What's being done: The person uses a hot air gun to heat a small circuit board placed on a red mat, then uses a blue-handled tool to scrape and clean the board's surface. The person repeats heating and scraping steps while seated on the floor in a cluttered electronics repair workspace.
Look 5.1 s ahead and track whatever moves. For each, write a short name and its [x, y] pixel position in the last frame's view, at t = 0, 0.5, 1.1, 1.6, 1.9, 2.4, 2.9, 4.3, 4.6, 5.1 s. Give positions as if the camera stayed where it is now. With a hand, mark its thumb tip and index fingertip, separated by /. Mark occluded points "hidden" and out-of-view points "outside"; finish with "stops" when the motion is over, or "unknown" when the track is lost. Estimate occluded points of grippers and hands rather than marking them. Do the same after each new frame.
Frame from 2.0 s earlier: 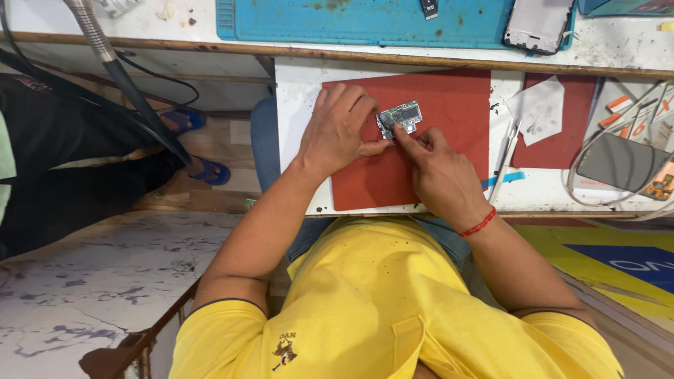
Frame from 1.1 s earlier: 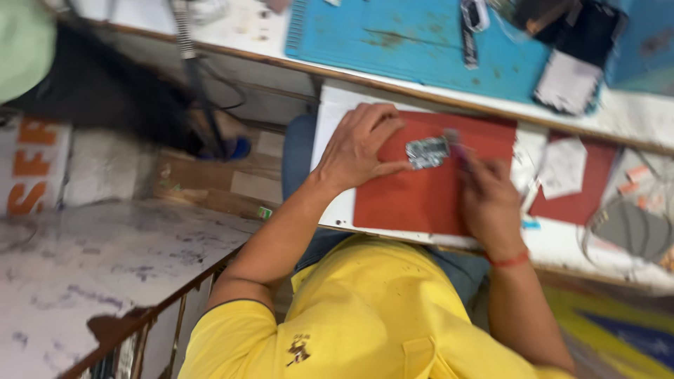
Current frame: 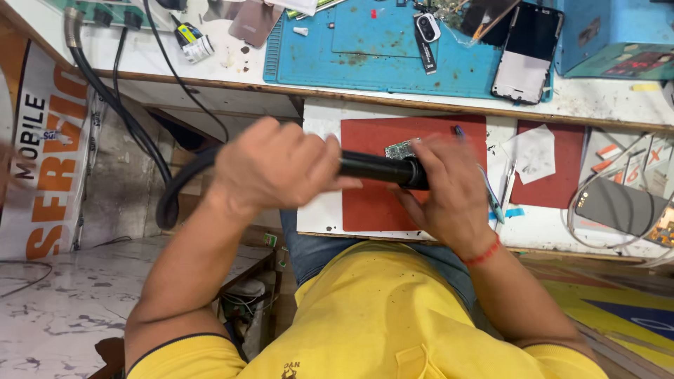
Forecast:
small green circuit board: [403, 149] [403, 149] [403, 149] [419, 150] [418, 145] [415, 150] [412, 147] [408, 149] [409, 152] [411, 155]
black hot air gun with hose: [353, 165] [354, 195] [356, 167] [354, 175] [353, 182] [355, 184] [361, 186] [358, 187] [350, 183] [352, 186]
left hand: [351, 171]/[313, 145] [386, 192]/[385, 162] [367, 158]/[371, 146] [375, 170]/[367, 154] [381, 182]/[370, 162] [381, 180]/[370, 162] [382, 180]/[370, 162] [380, 182]/[369, 161] [374, 177]/[363, 159] [372, 180]/[365, 167]
right hand: [401, 187]/[416, 152] [391, 193]/[389, 164] outside [447, 160]/[439, 129] [440, 159]/[432, 129] [436, 158]/[425, 133] [434, 153]/[424, 129] [430, 159]/[424, 135] stops

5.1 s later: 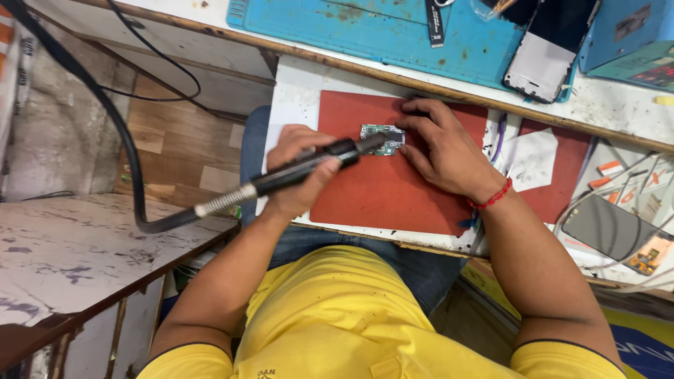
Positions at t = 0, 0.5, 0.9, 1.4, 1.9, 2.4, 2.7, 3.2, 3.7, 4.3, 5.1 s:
black hot air gun with hose: [313, 166] [299, 157] [310, 170] [305, 164] [298, 161] [300, 158] [308, 168] [304, 170] [303, 164] [313, 171] [305, 159]

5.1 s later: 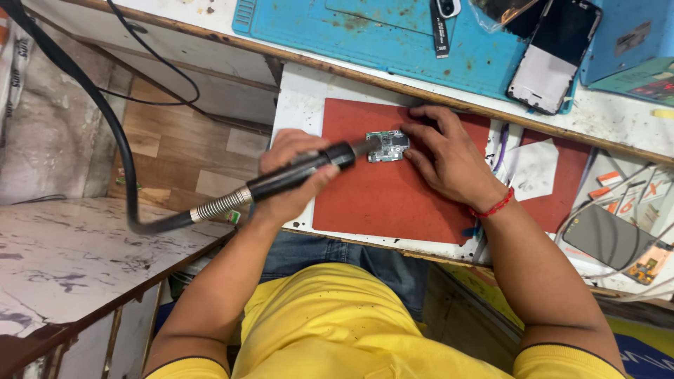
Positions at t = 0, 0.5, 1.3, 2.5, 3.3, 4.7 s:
black hot air gun with hose: [307, 169] [298, 168] [304, 181] [311, 174] [311, 166] [317, 181]
left hand: [338, 173]/[327, 149] [326, 164]/[318, 153] [328, 171]/[322, 156] [342, 174]/[330, 154] [339, 167]/[329, 151] [343, 179]/[335, 162]
right hand: [407, 153]/[403, 126] [400, 166]/[403, 132] [411, 160]/[403, 128] [407, 165]/[405, 138] [407, 167]/[401, 138] [408, 168]/[399, 139]

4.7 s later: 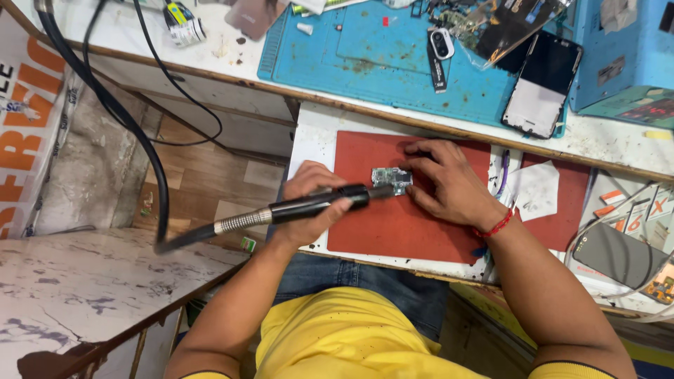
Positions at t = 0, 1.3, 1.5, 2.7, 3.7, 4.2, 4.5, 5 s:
small green circuit board: [392, 180] [392, 171] [391, 171] [398, 174] [408, 173] [401, 171] [398, 171] [388, 182]
black hot air gun with hose: [325, 203] [318, 198] [315, 192] [326, 199] [333, 209] [334, 208] [327, 196] [326, 198]
right hand: [412, 189]/[402, 162] [413, 179]/[407, 153] [412, 179]/[406, 153] [424, 180]/[420, 153] [413, 191]/[417, 156] [418, 191]/[413, 158] [417, 190]/[414, 160] [410, 186]/[407, 160]

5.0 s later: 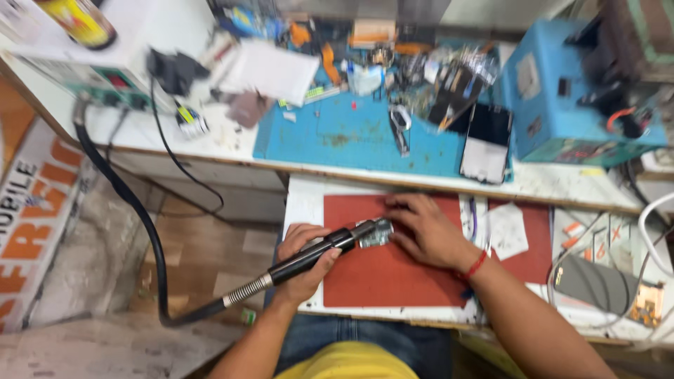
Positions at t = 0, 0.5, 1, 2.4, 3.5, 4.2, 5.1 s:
small green circuit board: [375, 235] [373, 231] [370, 232] [370, 232] [362, 238] [369, 240] [383, 213]
black hot air gun with hose: [319, 253] [313, 249] [318, 250] [326, 255] [168, 84] [182, 82] hidden
left hand: [340, 253]/[329, 235] [331, 244]/[323, 234] [334, 244]/[328, 231] [303, 270]/[313, 258] [156, 93]/[179, 96] [171, 115]/[204, 118] [380, 232]/[373, 203]
right hand: [394, 236]/[387, 213] [392, 236]/[386, 214] outside/[651, 13] [376, 249]/[377, 227] [370, 243]/[368, 228] [383, 220]/[383, 196] [477, 233]/[494, 217]

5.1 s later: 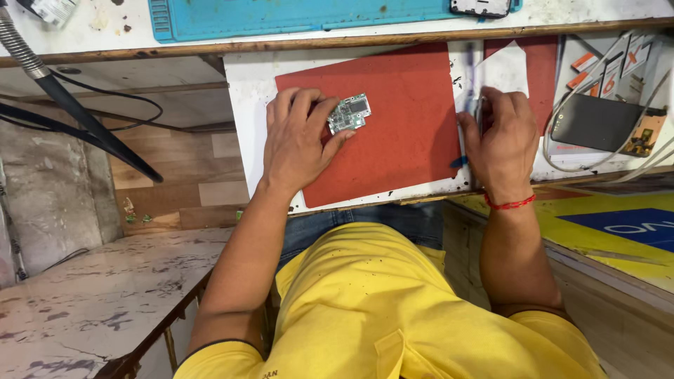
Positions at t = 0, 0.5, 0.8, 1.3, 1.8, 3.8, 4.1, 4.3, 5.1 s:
small green circuit board: [349, 113] [349, 117] [333, 124] [333, 124] [333, 124] [333, 124] [333, 124] [333, 124] [342, 122]
purple and blue toothbrush: [471, 107] [466, 101] [442, 103] [423, 121] [414, 95] [425, 117] [418, 124] [420, 116] [413, 107]
left hand: [350, 136]/[335, 102] [355, 137]/[337, 99] [472, 289]/[486, 222] [511, 271]/[543, 243] outside outside [47, 155]/[50, 128] [285, 207]/[299, 151] [344, 148]/[327, 115]
right hand: [463, 115]/[483, 91] [466, 119]/[476, 108] [446, 120]/[452, 108] [427, 131]/[436, 119] [421, 111]/[431, 104] [427, 131]/[434, 119] [424, 134]/[427, 124] [426, 121]/[428, 117] [416, 109]/[418, 101]

